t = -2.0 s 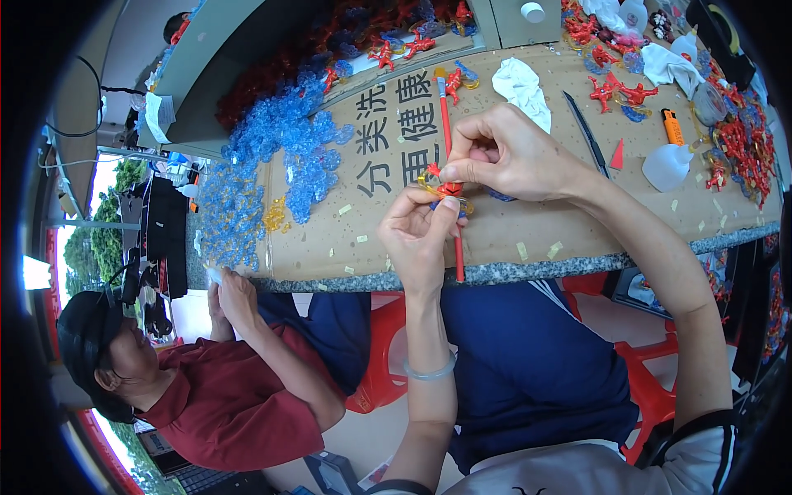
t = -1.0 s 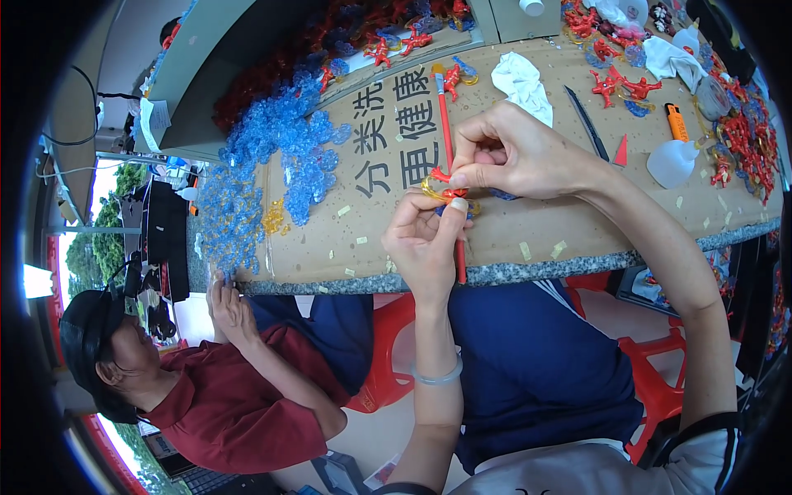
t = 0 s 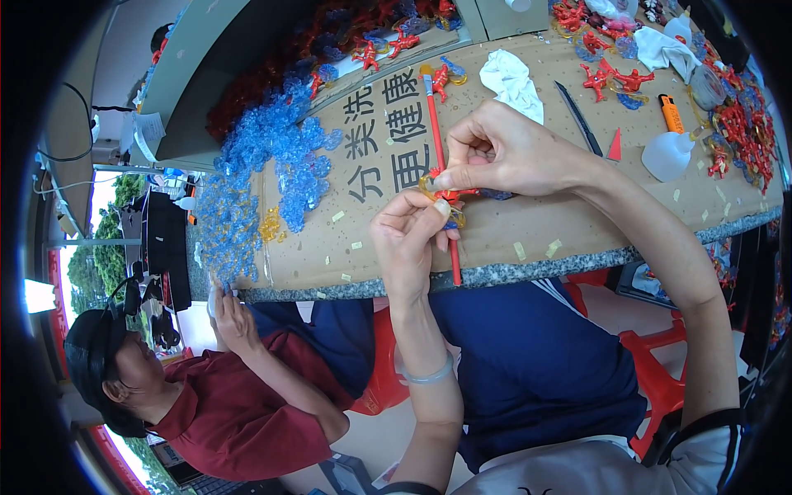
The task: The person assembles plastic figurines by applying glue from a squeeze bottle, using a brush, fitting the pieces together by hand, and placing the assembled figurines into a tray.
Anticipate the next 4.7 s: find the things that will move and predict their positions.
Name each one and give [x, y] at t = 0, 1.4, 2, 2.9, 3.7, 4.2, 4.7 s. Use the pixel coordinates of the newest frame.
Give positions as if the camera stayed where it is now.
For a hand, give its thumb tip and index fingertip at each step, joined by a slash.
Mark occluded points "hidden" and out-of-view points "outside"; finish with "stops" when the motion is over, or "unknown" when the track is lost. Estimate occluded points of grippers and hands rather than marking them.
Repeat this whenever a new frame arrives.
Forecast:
red figurine with amber ribbon and blue base: [449, 197] [445, 195] [438, 206] [428, 181] [423, 194] [425, 196] [424, 208]
left hand: [440, 202]/[440, 204] [453, 208]/[442, 205] [417, 207]/[430, 210] [452, 204]/[420, 175] [417, 202]/[388, 184] [423, 203]/[392, 187] [413, 205]/[392, 178]
right hand: [447, 187]/[474, 184] [464, 191]/[471, 179] [428, 190]/[435, 184] [428, 154]/[435, 164] [451, 178]/[444, 176] [457, 178]/[450, 179] [454, 203]/[444, 191]

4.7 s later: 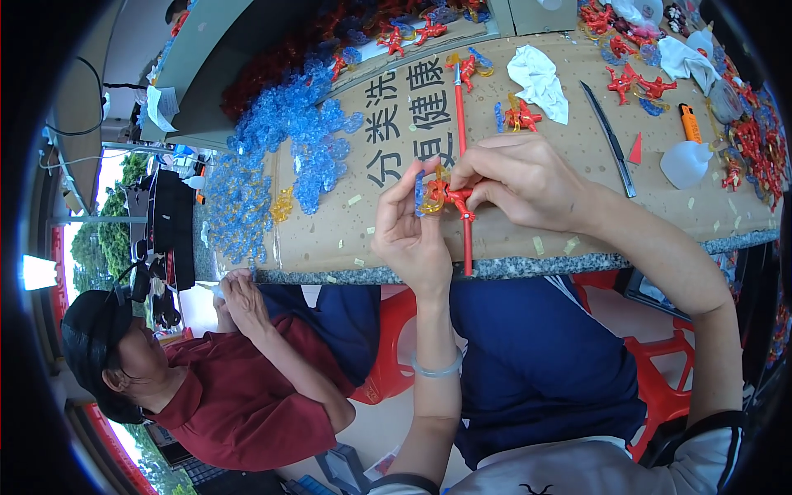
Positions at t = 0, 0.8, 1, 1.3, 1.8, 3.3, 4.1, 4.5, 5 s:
red figurine with amber ribbon and blue base: [445, 196] [445, 192] [445, 193] [448, 190] [452, 191] [423, 176] [446, 187] [463, 196] [465, 197]
left hand: [434, 192]/[415, 164] [453, 215]/[410, 151] [456, 230]/[408, 159] [469, 224]/[416, 160] unknown
right hand: [477, 193]/[468, 179] [463, 225]/[447, 173] [462, 232]/[451, 173] [465, 214]/[460, 169] [467, 216]/[464, 172] [463, 203]/[453, 163] [473, 185]/[451, 157] [480, 197]/[472, 179] [482, 202]/[474, 181]

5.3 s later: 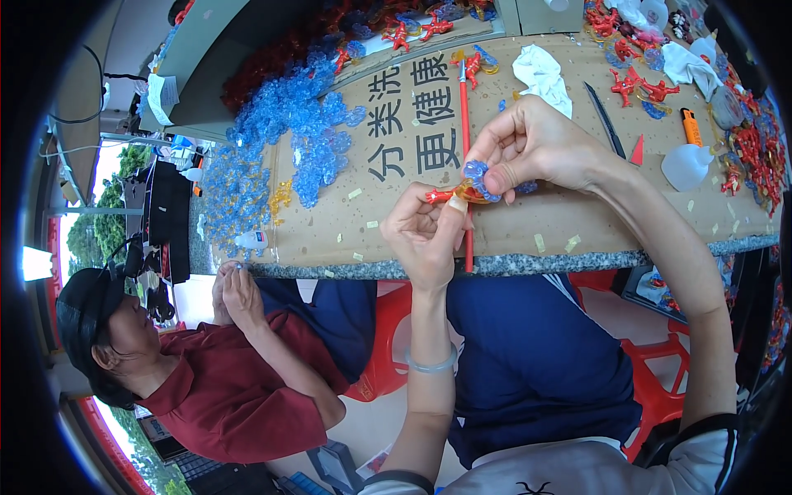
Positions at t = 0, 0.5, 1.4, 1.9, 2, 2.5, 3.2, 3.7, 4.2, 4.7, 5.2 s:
red figurine with amber ribbon and blue base: [464, 192] [459, 188] [444, 161] [452, 160] [452, 167] [463, 184] [472, 190] [475, 189] [474, 192] [455, 184] [456, 180]
left hand: [454, 197]/[450, 201] [448, 190]/[441, 208] [475, 186]/[419, 153] [454, 181]/[416, 144] [434, 183]/[423, 147] [435, 188]/[429, 182] [448, 188]/[444, 181] [453, 190]/[446, 183] [456, 197]/[449, 190] [420, 198]/[402, 163] [413, 201]/[394, 158]
right hand: [480, 194]/[473, 174] [472, 180]/[443, 162] [474, 176]/[465, 150] [483, 164]/[465, 143] [483, 166]/[464, 150] [487, 183]/[469, 159] [496, 175]/[473, 172] [504, 167]/[474, 170] [516, 164]/[477, 173] [502, 194]/[473, 176] [503, 183]/[475, 171]

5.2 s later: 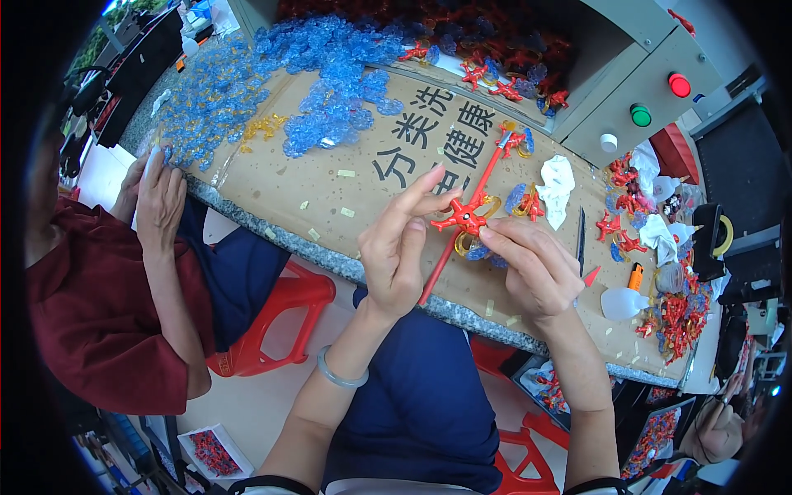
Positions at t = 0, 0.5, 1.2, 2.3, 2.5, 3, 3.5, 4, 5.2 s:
red figurine with amber ribbon and blue base: [468, 224] [468, 222] [472, 226] [467, 225] [470, 226] [467, 224] [461, 234] [456, 229] [454, 232]
left hand: [416, 218]/[431, 173] [418, 217]/[433, 173] [447, 226]/[444, 209] [443, 222]/[436, 215] [449, 225]/[442, 221] [446, 218]/[433, 212] [442, 212]/[433, 218] [431, 203]/[429, 221] [441, 204]/[441, 204]
right hand: [500, 248]/[493, 228] [501, 243]/[494, 228] [501, 229]/[489, 207] [486, 231]/[485, 191] [491, 231]/[488, 193] [483, 227]/[477, 194] [485, 225]/[477, 213] [472, 249]/[480, 205] [470, 232]/[465, 222]

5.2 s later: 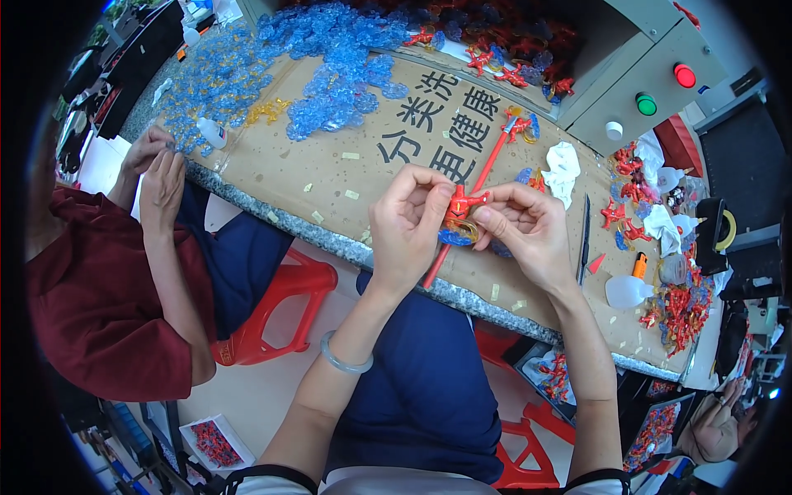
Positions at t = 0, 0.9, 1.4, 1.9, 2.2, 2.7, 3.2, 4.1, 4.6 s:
red figurine with amber ribbon and blue base: [460, 214] [488, 224] [496, 209] [458, 199] [452, 196] [460, 211] [463, 209] [468, 210] [472, 204]
left hand: [448, 186]/[448, 186] [462, 212]/[460, 226] [461, 206]/[466, 214] [472, 209]/[466, 177] [455, 198]/[464, 176] [438, 182]/[455, 190] [439, 184]/[456, 192] [457, 203]/[463, 186] [459, 203]/[454, 198]
right hand: [477, 214]/[471, 204] [508, 194]/[498, 195] [518, 185]/[510, 187] [505, 192]/[491, 174] [479, 202]/[480, 182] [487, 204]/[489, 194] [490, 203]/[492, 196] [496, 191]/[490, 176] [492, 210]/[485, 208]

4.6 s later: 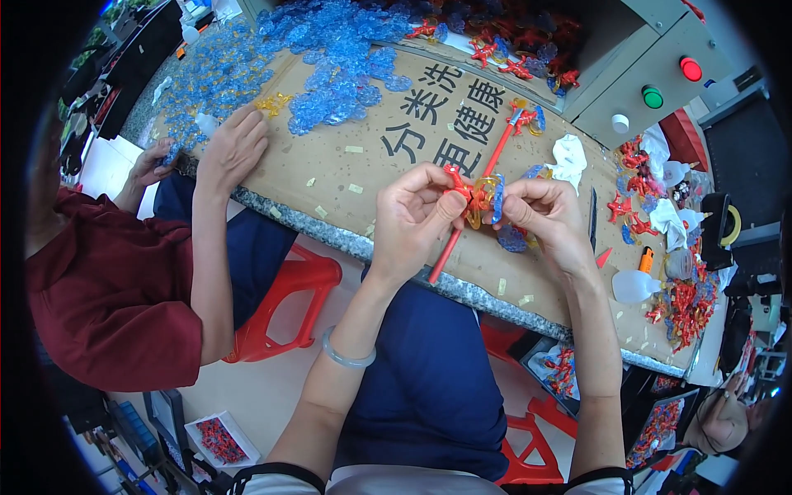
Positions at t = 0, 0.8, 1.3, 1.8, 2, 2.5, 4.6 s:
left hand: [464, 197]/[459, 191] [465, 189]/[471, 174] [459, 186]/[457, 167] [457, 184]/[454, 167] [455, 185]/[451, 165] [405, 155]/[430, 141] unknown
right hand: [498, 204]/[491, 201] [487, 216]/[487, 197] [492, 211]/[491, 192] [489, 214]/[486, 186] [477, 223]/[483, 183] [475, 218]/[491, 171] [542, 290]/[544, 273]

